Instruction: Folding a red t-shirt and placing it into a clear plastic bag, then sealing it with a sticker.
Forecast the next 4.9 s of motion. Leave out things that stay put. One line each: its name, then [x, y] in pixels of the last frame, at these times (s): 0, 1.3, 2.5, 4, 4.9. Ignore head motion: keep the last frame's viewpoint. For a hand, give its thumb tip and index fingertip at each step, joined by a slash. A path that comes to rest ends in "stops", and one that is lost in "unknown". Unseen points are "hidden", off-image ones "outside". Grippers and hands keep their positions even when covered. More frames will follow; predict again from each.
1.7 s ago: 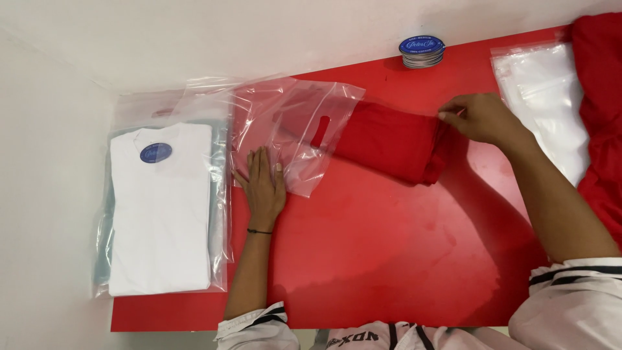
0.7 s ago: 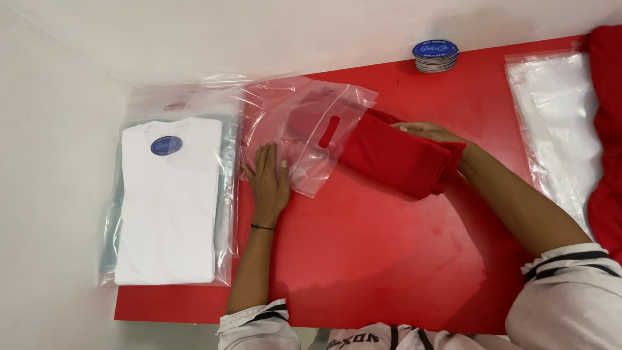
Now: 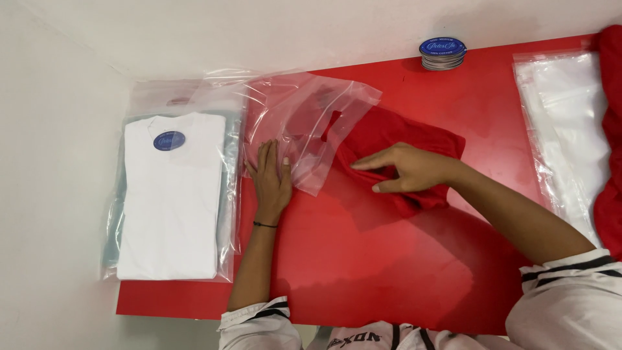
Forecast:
folded red t-shirt: [381, 152] [378, 171] [378, 171] [400, 177] [396, 182]
clear plastic bag with handle cutout: [299, 126] [296, 124] [312, 111] [327, 114] [325, 125]
left hand: [287, 160]/[277, 141] [275, 159]/[277, 140] [296, 173]/[262, 142] [287, 182]/[294, 168] [272, 162]/[269, 164]
right hand: [372, 190]/[351, 167] [326, 145]/[311, 125] [301, 150]/[294, 130] [348, 155]/[331, 130] [336, 193]/[322, 194]

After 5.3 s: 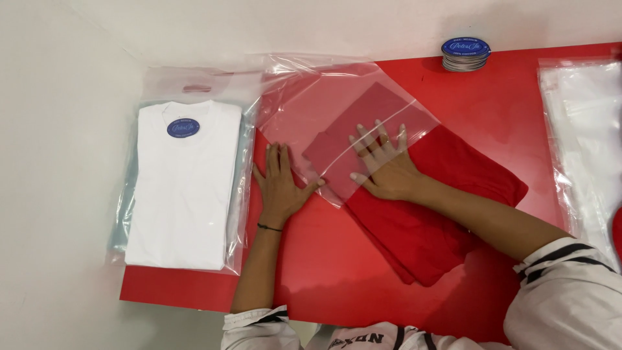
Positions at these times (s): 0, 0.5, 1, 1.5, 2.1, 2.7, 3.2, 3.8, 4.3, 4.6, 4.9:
folded red t-shirt: [412, 183] [395, 164] [389, 161] [407, 182] [388, 164] [418, 176] [400, 165] [397, 177] [390, 166] [384, 160] [382, 169]
clear plastic bag with handle cutout: [342, 122] [336, 120] [334, 120] [346, 132] [338, 128] [364, 136] [352, 135] [353, 141] [349, 136] [354, 120] [350, 123]
left hand: [324, 184]/[286, 147] [330, 190]/[284, 145] [330, 190]/[283, 145] [343, 212]/[296, 152] [344, 209]/[295, 152] [341, 201]/[295, 148] [339, 203]/[294, 149] [313, 166]/[286, 144] [314, 168]/[288, 145] [312, 170]/[290, 146] [309, 172]/[297, 147]
right hand: [352, 176]/[349, 139] [337, 157]/[333, 123] [333, 147]/[323, 117] [347, 175]/[335, 150] [329, 164]/[316, 137] [360, 162]/[359, 121] [342, 155]/[335, 119] [337, 164]/[333, 126] [328, 151]/[324, 118] [338, 129]/[346, 98] [327, 148]/[326, 113]

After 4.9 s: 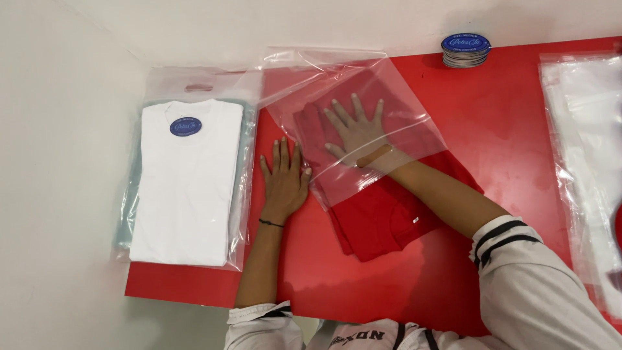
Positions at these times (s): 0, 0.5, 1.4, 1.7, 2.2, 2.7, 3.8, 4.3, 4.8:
folded red t-shirt: [382, 165] [376, 156] [370, 148] [370, 149] [399, 179] [412, 198] [401, 189] [394, 182] [384, 170]
clear plastic bag with handle cutout: [350, 121] [351, 119] [345, 116] [345, 120] [363, 147] [379, 170] [363, 156] [360, 157] [357, 152]
left hand: [310, 169]/[297, 145] [312, 173]/[305, 154] [334, 195]/[342, 193] [339, 202]/[342, 202] [287, 134]/[285, 126] [306, 85]/[306, 78] [344, 223]/[303, 164] [345, 226]/[301, 165] [345, 229]/[303, 166]
right hand: [327, 145]/[326, 111] [325, 131]/[330, 98] [316, 136]/[316, 107] [318, 139]/[318, 105] [344, 175]/[340, 134] [359, 201]/[349, 157] [343, 183]/[339, 143] [336, 177]/[328, 142] [326, 167]/[322, 128]

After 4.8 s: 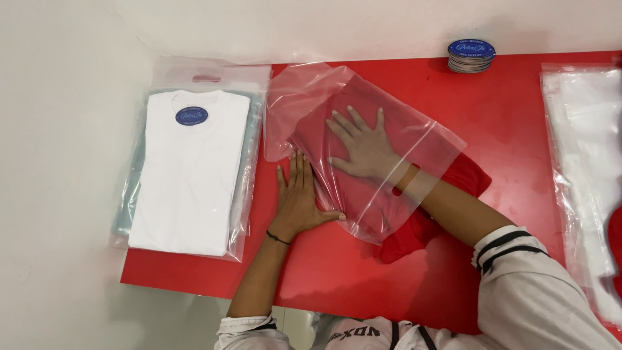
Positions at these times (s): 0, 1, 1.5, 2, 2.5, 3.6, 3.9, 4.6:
folded red t-shirt: [387, 167] [383, 163] [375, 154] [368, 151] [362, 154] [359, 143] [355, 142] [379, 169]
clear plastic bag with handle cutout: [362, 148] [360, 147] [356, 134] [354, 126] [349, 129] [351, 126] [347, 123] [374, 146]
left hand: [347, 223]/[307, 159] [356, 211]/[348, 186] [355, 205]/[351, 183] [356, 200]/[361, 196] [355, 196]/[362, 187] [301, 171]/[282, 160] [308, 175]/[303, 173] [340, 203]/[336, 189]
right hand: [330, 161]/[328, 123] [327, 154]/[334, 115] [339, 149]/[336, 118] [329, 141]/[327, 109] [317, 150]/[316, 116] [323, 125]/[328, 96] [320, 112]/[324, 90] [352, 102]/[363, 92]

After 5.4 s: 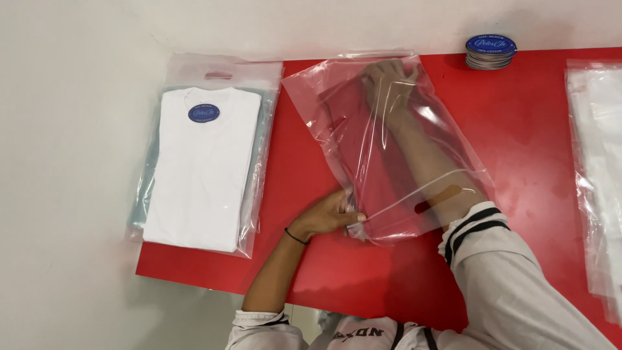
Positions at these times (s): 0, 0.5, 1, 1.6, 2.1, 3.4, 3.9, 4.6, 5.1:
clear plastic bag with handle cutout: [389, 148] [392, 152] [391, 151] [386, 154] [400, 163] [406, 170] [406, 167] [409, 164] [409, 157]
left hand: [364, 219]/[357, 209] [355, 191]/[355, 196] [351, 199]/[351, 194] [360, 210]/[356, 198] [330, 177]/[334, 184] [318, 168]/[299, 149] [335, 174]/[326, 144] [336, 174]/[320, 143] [340, 178]/[324, 146]
right hand: [366, 78]/[364, 78] [364, 78]/[365, 80] [345, 122]/[370, 85] [333, 109]/[345, 79] [356, 115]/[373, 81] [349, 129]/[363, 91] [346, 140]/[342, 97] [348, 147]/[350, 105] [344, 133]/[356, 90]

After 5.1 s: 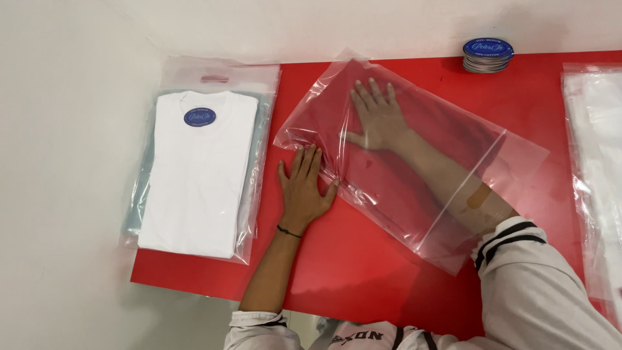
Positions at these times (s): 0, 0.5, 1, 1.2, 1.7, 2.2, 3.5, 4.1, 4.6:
folded red t-shirt: [394, 151] [384, 150] [383, 149] [379, 148] [368, 141] [388, 156] [383, 151] [408, 177] [406, 171]
clear plastic bag with handle cutout: [406, 161] [397, 160] [397, 160] [397, 157] [388, 152] [403, 167] [398, 161] [427, 188] [428, 185]
left hand: [337, 183]/[321, 151] [341, 183]/[317, 148] [344, 183]/[320, 149] [340, 181]/[321, 153] [339, 177]/[313, 147] [330, 169]/[305, 143] [340, 177]/[308, 147] [347, 183]/[309, 147] [352, 190]/[313, 148]
right hand: [340, 137]/[352, 94] [331, 134]/[340, 94] [398, 155]/[405, 113] [401, 153]/[404, 110] [381, 145]/[383, 106] [383, 161]/[393, 125] [341, 147]/[334, 114] [365, 162]/[362, 127] [359, 158]/[352, 124]

